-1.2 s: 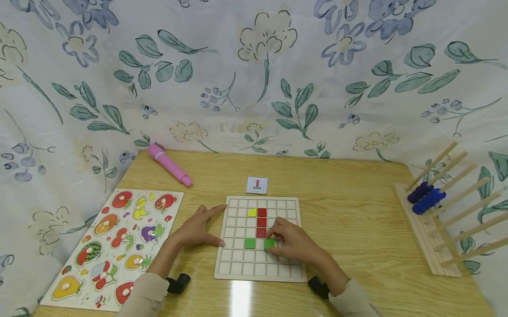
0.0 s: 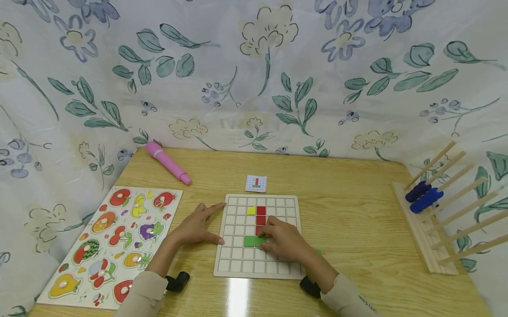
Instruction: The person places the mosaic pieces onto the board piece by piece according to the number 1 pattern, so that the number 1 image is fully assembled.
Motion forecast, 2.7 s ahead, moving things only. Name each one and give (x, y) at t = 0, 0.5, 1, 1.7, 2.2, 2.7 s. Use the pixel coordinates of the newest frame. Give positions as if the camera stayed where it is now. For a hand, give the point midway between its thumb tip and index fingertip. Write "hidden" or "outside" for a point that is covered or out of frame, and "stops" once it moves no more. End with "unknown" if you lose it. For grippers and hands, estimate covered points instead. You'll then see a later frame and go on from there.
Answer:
right hand: (254, 243) (265, 243) (290, 245) (309, 252) (312, 256) unknown

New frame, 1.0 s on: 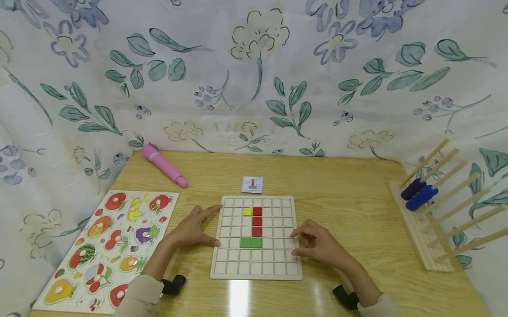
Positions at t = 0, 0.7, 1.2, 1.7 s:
right hand: (286, 246) (305, 253) (308, 256) unknown

